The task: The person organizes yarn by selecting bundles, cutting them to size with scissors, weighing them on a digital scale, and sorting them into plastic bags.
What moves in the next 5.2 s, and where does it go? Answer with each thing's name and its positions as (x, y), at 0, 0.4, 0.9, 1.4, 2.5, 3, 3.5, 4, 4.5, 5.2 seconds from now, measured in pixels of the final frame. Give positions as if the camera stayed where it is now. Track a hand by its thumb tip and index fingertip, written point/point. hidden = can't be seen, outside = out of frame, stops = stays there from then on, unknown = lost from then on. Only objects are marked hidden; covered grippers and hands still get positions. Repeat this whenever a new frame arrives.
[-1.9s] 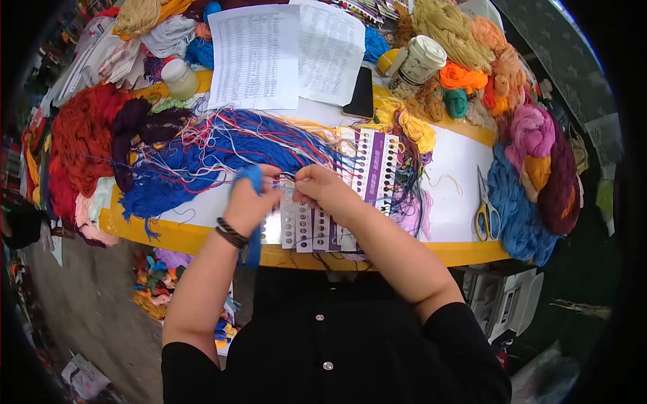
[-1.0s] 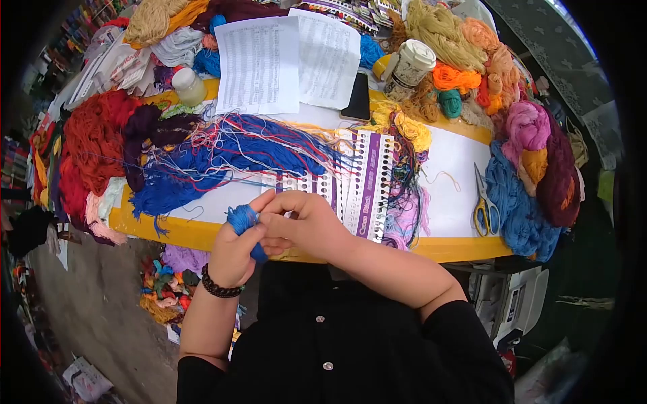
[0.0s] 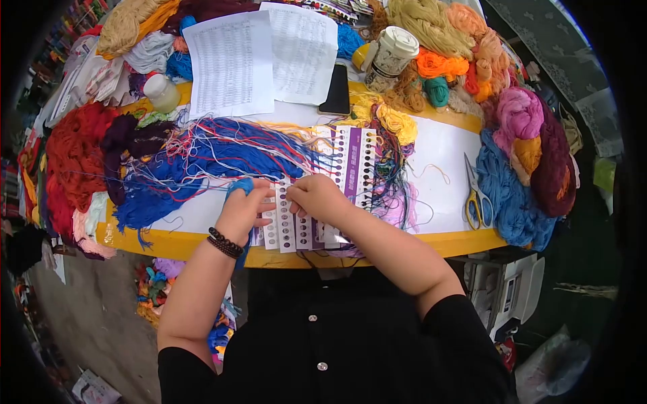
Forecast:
blue embroidery thread bundle: (242, 187) (246, 186) (239, 181) (176, 185) (235, 228) (164, 208) (269, 180) (259, 175) (243, 190) (174, 214)
left hand: (266, 185)/(269, 186) (273, 192)/(273, 188) (271, 186)/(266, 178) (190, 167)/(196, 156) (255, 222)/(267, 204) (174, 194)/(187, 189) (297, 187)/(297, 185) (293, 185)/(288, 178) (260, 169)/(267, 161) (185, 194)/(194, 189)
right hand: (291, 193)/(292, 203) (291, 191)/(293, 202) (293, 188)/(294, 189) (289, 197)/(292, 189) (270, 223)/(266, 228) (468, 132)/(465, 125) (313, 191)/(315, 202) (313, 190)/(314, 187) (304, 196)/(306, 192) (317, 112)/(347, 76)

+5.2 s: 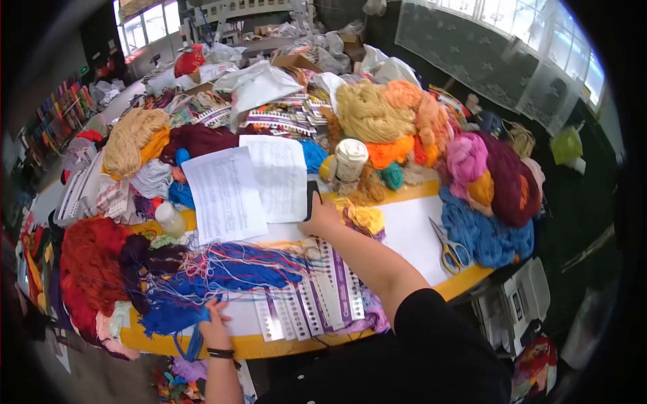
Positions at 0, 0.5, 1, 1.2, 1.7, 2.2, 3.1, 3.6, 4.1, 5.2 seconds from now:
blue embroidery thread bundle: (202, 321) (206, 319) (208, 319) (207, 318) (208, 318) (207, 320) (208, 318) (209, 317) (208, 317) (212, 276)
black smartphone: (312, 200) (318, 200) (304, 180) (310, 174) (309, 181) stops
white lidded patterned cup: (348, 166) (348, 166) (348, 166) (348, 166) (348, 166) (348, 166) (348, 166) (348, 166) (348, 166) (337, 146)
yellow tape roll: (328, 169) (328, 169) (328, 169) (328, 169) (328, 169) (328, 169) (337, 140) (322, 139) stops
left hand: (210, 305)/(215, 301) (216, 305)/(220, 301) (217, 304)/(220, 301) (217, 304)/(221, 301) (217, 304)/(221, 301) (216, 305)/(220, 303) (216, 304)/(220, 303) (216, 306)/(219, 304) (216, 304)/(220, 302) (206, 263)/(208, 249)
right hand: (302, 227)/(318, 191) (311, 214)/(325, 193) (298, 201)/(317, 169) (302, 194)/(320, 166) (301, 201)/(316, 176) (357, 141)/(352, 136) (345, 145)/(343, 146) (329, 146)/(325, 142) (368, 139)/(365, 133) (334, 148)/(335, 121)

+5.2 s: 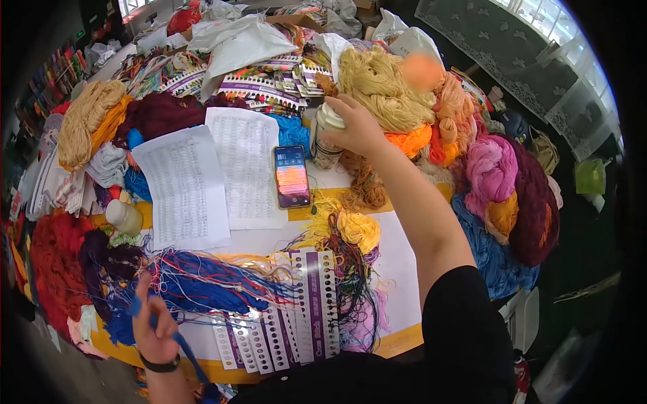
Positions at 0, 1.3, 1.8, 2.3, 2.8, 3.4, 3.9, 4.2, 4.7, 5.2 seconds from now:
blue embroidery thread bundle: (152, 318) (298, 152) (300, 151) (73, 289) outside outside outside outside (240, 401) (174, 391)
left hand: (143, 304)/(146, 280) (346, 150)/(326, 142) (349, 152)/(339, 133) (22, 233)/(13, 200) (95, 401)/(95, 387) outside outside/(255, 399) outside/(256, 390) (251, 398)/(256, 381) (156, 382)/(159, 369)
right hand: (325, 137)/(331, 97) (328, 132)/(332, 97) (318, 132)/(336, 102) (372, 209)/(380, 190) outside/(253, 392) outside outside outside outside (429, 313)/(430, 321)

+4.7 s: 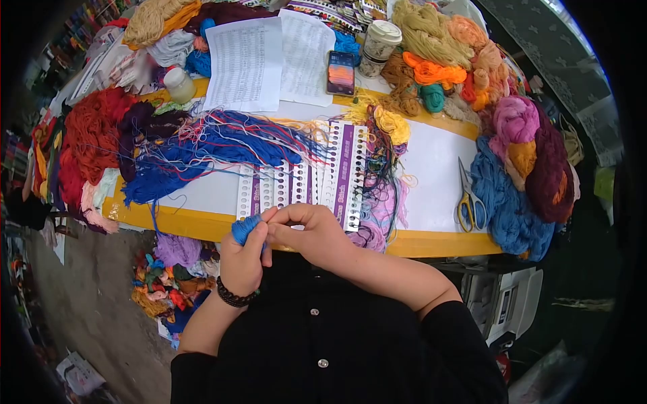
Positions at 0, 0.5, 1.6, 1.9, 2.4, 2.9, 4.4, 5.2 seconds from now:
blue embroidery thread bundle: (246, 230) (175, 226) (287, 163) (290, 162) (299, 166) (193, 163) (297, 162) (310, 165)
left hand: (260, 225)/(271, 210) (161, 210)/(172, 198) (308, 176)/(304, 168) (310, 174)/(308, 167) (318, 182)/(321, 165) (183, 129)/(190, 127) (319, 170)/(319, 168) (330, 180)/(332, 166)
right hand: (271, 229)/(268, 233) (450, 145)/(452, 160) (321, 172)/(322, 185) (317, 172)/(322, 181) (330, 166)/(327, 163) (320, 175)/(324, 169) (333, 172)/(331, 183) (340, 166)/(336, 164)

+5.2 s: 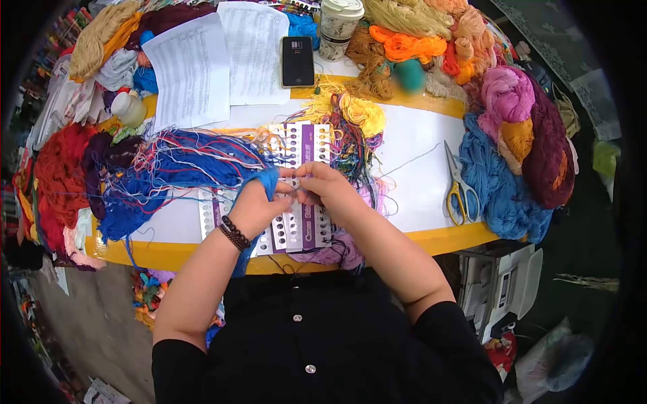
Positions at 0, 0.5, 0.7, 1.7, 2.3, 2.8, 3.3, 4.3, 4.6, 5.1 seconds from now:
blue embroidery thread bundle: (266, 183) (127, 204) (187, 221) (227, 237) (130, 228) (255, 182) (250, 178) (105, 265) (135, 303) (151, 358)
left hand: (290, 198)/(291, 179) (103, 169)/(109, 159) (194, 216)/(204, 192) (239, 226)/(258, 212) (123, 208)/(134, 195) (281, 185)/(284, 186) (281, 188)/(276, 180) (96, 256)/(103, 236) (131, 293)/(135, 277) (167, 343)/(144, 324)
right hand: (300, 180)/(296, 177) (292, 193)/(293, 186) (264, 215)/(264, 207) (257, 230)/(254, 235) (523, 136)/(520, 129) (303, 188)/(303, 198) (300, 189)/(303, 191) (262, 210)/(263, 206) (166, 280)/(163, 290) (155, 384)/(154, 373)

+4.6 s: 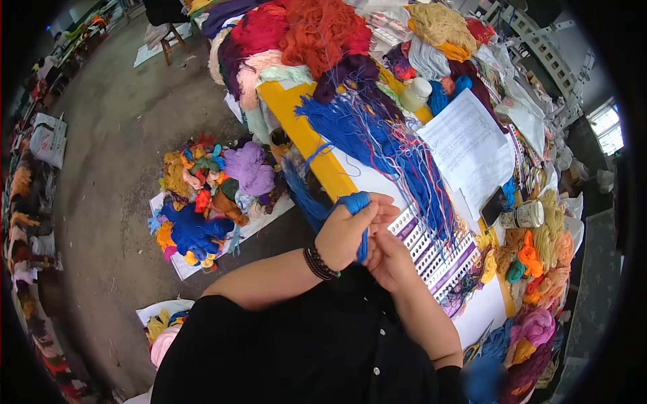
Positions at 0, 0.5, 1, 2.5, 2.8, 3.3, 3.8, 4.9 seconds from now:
blue embroidery thread bundle: (354, 207) (350, 266) (359, 271) (150, 220) (186, 229) hidden hidden hidden
left hand: (375, 205)/(390, 203) (320, 258)/(326, 223) (348, 264)/(341, 257) (173, 235)/(162, 222) (250, 269)/(240, 247) (359, 243)/(366, 233) (397, 226)/(403, 212) (389, 220)/(391, 206)
right hand: (381, 227)/(364, 226) (332, 292)/(308, 274) (362, 298)/(353, 286) (370, 265)/(364, 260) (391, 278)/(386, 271) (429, 313)/(445, 302) (429, 304)/(452, 289) (433, 303)/(457, 290)

